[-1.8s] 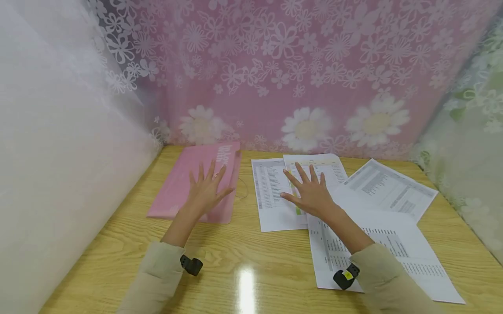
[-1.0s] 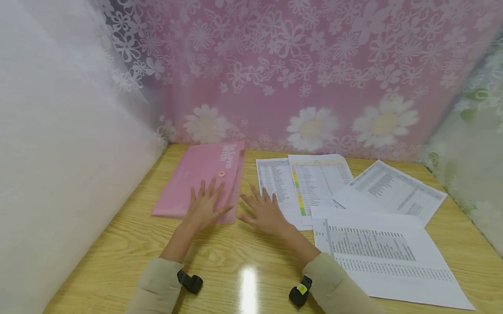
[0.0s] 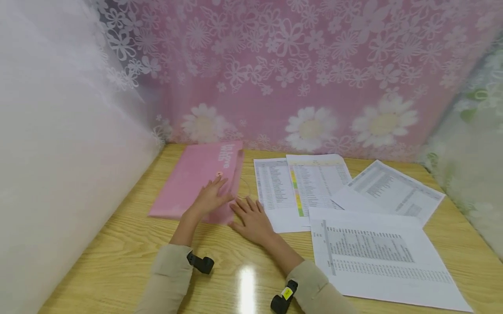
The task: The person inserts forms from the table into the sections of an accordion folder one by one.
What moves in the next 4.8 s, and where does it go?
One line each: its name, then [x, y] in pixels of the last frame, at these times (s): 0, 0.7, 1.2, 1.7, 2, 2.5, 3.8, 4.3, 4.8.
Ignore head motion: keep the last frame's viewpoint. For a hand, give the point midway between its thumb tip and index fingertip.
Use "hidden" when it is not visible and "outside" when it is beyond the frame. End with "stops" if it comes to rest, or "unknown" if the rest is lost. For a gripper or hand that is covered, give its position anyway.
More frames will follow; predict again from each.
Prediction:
pink accordion folder: [200, 181] [199, 181] [200, 182] [201, 182] [203, 183] [209, 183] [216, 181] stops
left hand: [236, 185] [233, 185] [224, 183] [212, 174] [207, 171] [201, 164] stops

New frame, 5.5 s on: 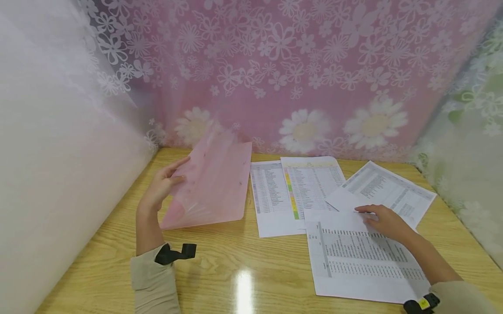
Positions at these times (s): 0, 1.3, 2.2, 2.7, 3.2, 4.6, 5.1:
printed form with narrow gray table: [376, 253] [335, 236] [331, 223] [319, 207] [301, 187] [278, 163] [257, 160]
right hand: [363, 214] [356, 215] [355, 209] [349, 198] [333, 180] [313, 157] [295, 154]

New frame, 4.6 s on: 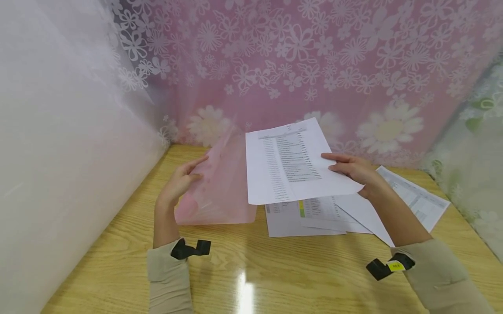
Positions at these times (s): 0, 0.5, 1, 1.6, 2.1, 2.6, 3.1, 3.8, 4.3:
printed form with narrow gray table: [296, 163] [274, 160] [262, 157] [247, 161] [241, 159] [238, 161] [234, 169] [233, 171] [229, 172]
right hand: [328, 159] [309, 155] [296, 149] [279, 151] [266, 156] [260, 162] [248, 169] [240, 178] [231, 183]

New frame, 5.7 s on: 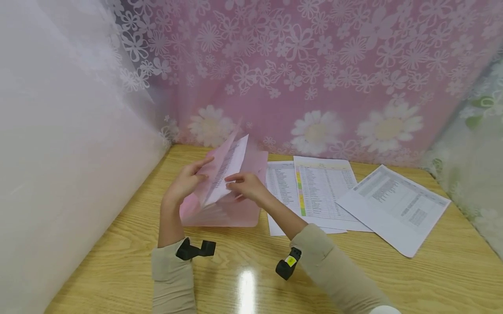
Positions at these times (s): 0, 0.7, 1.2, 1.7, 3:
right hand: [231, 182] [311, 172] [394, 192] unknown

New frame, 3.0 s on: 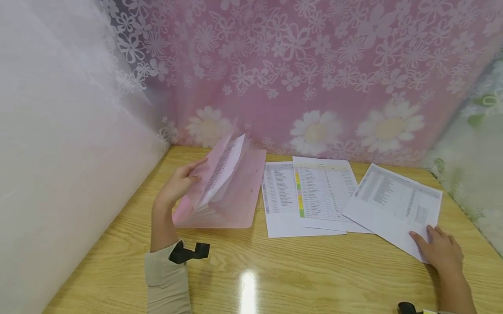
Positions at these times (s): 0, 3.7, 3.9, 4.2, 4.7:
printed form with wide gray-bordered table: [395, 208] hidden [331, 184] [320, 182] [302, 178]

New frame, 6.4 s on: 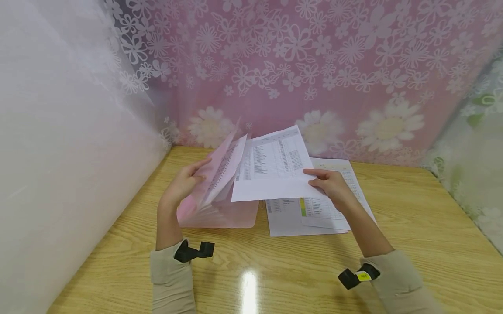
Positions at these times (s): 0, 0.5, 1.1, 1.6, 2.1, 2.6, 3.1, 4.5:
printed form with wide gray-bordered table: [273, 168] [264, 167] [253, 173] [243, 173] [240, 177] [237, 179] stops
right hand: [312, 176] [301, 175] [282, 177] [266, 178] [251, 182] [241, 187] [237, 190] [266, 181]

